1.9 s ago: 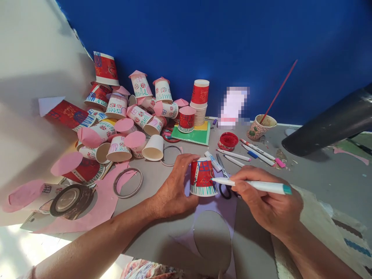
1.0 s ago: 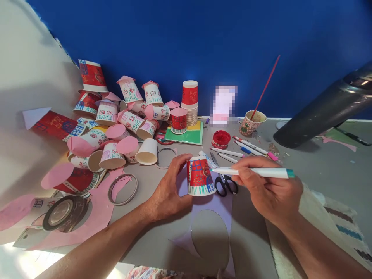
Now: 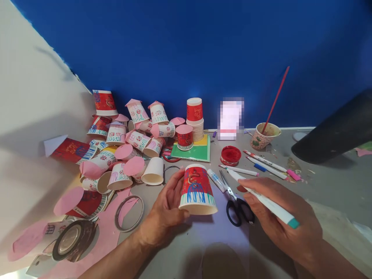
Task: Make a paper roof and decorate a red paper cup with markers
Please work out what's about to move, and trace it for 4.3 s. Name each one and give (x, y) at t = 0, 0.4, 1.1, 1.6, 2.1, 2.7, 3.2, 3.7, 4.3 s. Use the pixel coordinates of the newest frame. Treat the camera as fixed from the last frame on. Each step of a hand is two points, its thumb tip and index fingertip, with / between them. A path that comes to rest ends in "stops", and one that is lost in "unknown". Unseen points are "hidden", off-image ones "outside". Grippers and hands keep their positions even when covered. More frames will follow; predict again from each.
red decorated paper cup: (197, 190) (200, 191) (194, 183) (193, 186) (192, 187) (209, 201) (208, 200) (190, 180) (187, 180)
white marker with teal end: (262, 198) (259, 196) (227, 205) (220, 202) (214, 200) hidden hidden (216, 199) (216, 199)
left hand: (195, 214)/(188, 171) (199, 214)/(186, 173) (195, 204)/(179, 170) (195, 202)/(181, 171) (195, 201)/(181, 172) (199, 214)/(202, 184) (198, 216)/(201, 182) (187, 194)/(179, 165) (180, 198)/(183, 167)
right hand: (248, 194)/(240, 186) (245, 191)/(236, 183) (219, 214)/(212, 195) (218, 218)/(212, 194) (217, 212)/(212, 196) (226, 204)/(215, 177) (225, 206)/(212, 179) (234, 199)/(241, 200) (236, 199)/(240, 200)

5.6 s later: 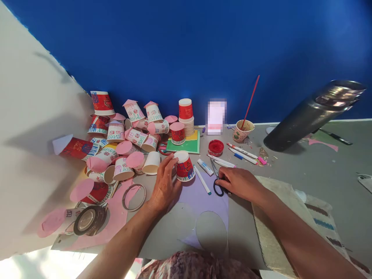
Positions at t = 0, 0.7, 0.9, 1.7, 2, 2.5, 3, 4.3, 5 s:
red decorated paper cup: (184, 167) (187, 175) (188, 176) (184, 172) (188, 176) (187, 178) (187, 178) (172, 182) (157, 185)
black-handled scissors: (217, 181) (218, 181) (219, 181) (217, 181) (218, 183) (217, 184) (218, 184) (225, 178) (224, 173)
left hand: (178, 176)/(178, 159) (180, 186)/(181, 164) (176, 188)/(175, 169) (188, 176)/(181, 162) (191, 182)/(185, 162) (147, 172)/(148, 165) (150, 194)/(153, 188) (174, 187)/(162, 165) (189, 209)/(196, 202)
right hand: (218, 180)/(222, 181) (218, 181)/(223, 180) (219, 184)/(223, 180) (219, 184)/(223, 183) (220, 184)/(222, 183) (219, 186)/(223, 186) (219, 186)/(224, 186) (229, 179)/(229, 180) (210, 186)/(211, 181)

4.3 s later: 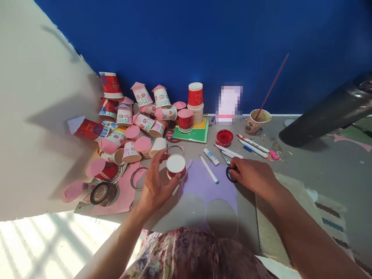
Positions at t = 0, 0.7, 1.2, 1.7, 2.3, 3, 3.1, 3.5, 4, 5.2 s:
red decorated paper cup: (176, 167) (161, 170) stops
white marker with teal end: (209, 169) (207, 167) (230, 162) (225, 159) stops
black-handled scissors: (229, 168) (229, 163) hidden hidden hidden hidden hidden (246, 166) stops
purple paper sheet: (208, 188) (205, 188) (214, 183) (211, 186) stops
thin metal ring: (175, 151) (175, 151) (175, 151) (175, 151) (174, 153) (197, 173) (197, 174) (197, 175) (194, 176) (191, 175)
left hand: (177, 172)/(166, 151) (191, 193)/(197, 188) (197, 194)/(200, 175) (197, 195)/(200, 173) (185, 158)/(192, 150) (200, 188)/(207, 185) (195, 189)/(203, 186) (181, 197)/(188, 196) (181, 196)/(187, 196) (187, 194)/(193, 191)
right hand: (233, 170)/(234, 171) (213, 175)/(214, 170) (238, 170)/(240, 171) (233, 169)/(237, 168) (231, 164)/(235, 167) (232, 169)/(237, 169) (232, 168)/(237, 168) (204, 183)/(204, 166) (197, 185)/(196, 169) (197, 181)/(196, 168)

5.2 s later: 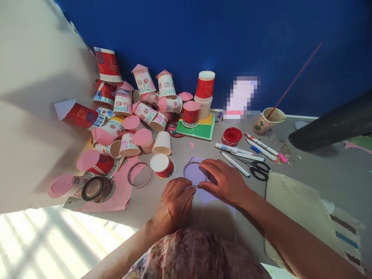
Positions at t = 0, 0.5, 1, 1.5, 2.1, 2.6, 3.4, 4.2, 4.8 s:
white marker with teal end: (235, 164) (235, 164) (228, 158) (233, 157) (221, 149) (207, 152) (193, 163) (196, 152) (183, 155)
right hand: (200, 181)/(200, 166) (241, 158)/(246, 163) (235, 164)/(240, 168) (232, 161)/(224, 154) (218, 151)/(212, 152) (206, 154)/(201, 152) (198, 167)/(188, 162) (195, 151)/(197, 156) (181, 153)/(187, 161)

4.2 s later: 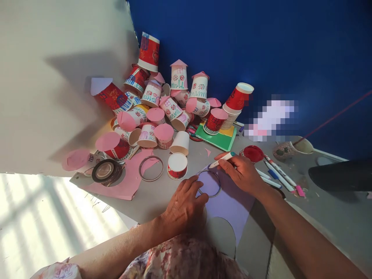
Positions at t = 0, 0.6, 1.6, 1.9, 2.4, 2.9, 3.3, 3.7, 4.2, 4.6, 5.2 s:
white marker with teal end: (221, 160) (207, 160) (239, 183) (237, 200) (227, 218) (216, 217) (250, 209) (255, 197) (198, 179) (190, 184) (196, 181)
left hand: (197, 201)/(204, 200) (197, 201)/(206, 199) (197, 199)/(207, 197) (197, 200)/(208, 198) (199, 201)/(211, 184) (194, 199)/(208, 179) (201, 202)/(207, 197) (200, 207)/(205, 197) (199, 214)/(202, 198) (190, 220)/(197, 215) (192, 222)/(199, 211)
right hand: (219, 159)/(216, 164) (203, 157)/(204, 166) (234, 182)/(231, 186) (232, 200)/(228, 198) (221, 215)/(216, 211) (211, 213)/(204, 207) (241, 208)/(236, 201) (248, 196)/(240, 193) (195, 182)/(205, 192) (190, 189)/(199, 193) (193, 187)/(203, 194)

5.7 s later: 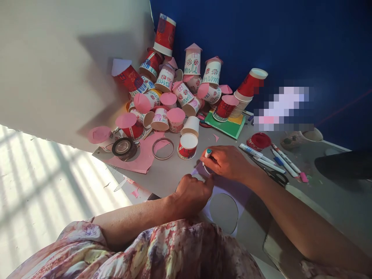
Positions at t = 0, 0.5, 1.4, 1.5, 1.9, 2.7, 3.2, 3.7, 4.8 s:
white marker with teal end: (208, 153) (214, 140) (247, 163) (247, 164) (266, 165) (271, 171) (275, 175) stops
black-handled scissors: (273, 174) (273, 174) (273, 174) (273, 174) hidden hidden (269, 170) (295, 160) (289, 162)
purple paper sheet: (231, 188) (231, 188) (231, 188) (231, 188) (231, 188) (223, 159) (240, 172) (246, 195) (248, 198)
thin metal ring: (208, 169) (215, 164) (203, 169) (193, 167) (201, 170) (207, 179) stops
left hand: (202, 193)/(210, 176) (203, 196)/(211, 175) (198, 179)/(195, 183) (188, 178)/(186, 182) (202, 172)/(205, 158) (201, 155)/(197, 163) (213, 146)/(212, 145) (237, 158)/(224, 157) (254, 164)/(247, 165)
right hand: (203, 156)/(209, 164) (210, 142)/(216, 150) (244, 167)/(238, 164) (243, 167)/(238, 165) (259, 167)/(254, 164) (262, 167)/(254, 162) (276, 172)/(281, 175) (297, 168)/(283, 160) (272, 172)/(273, 168)

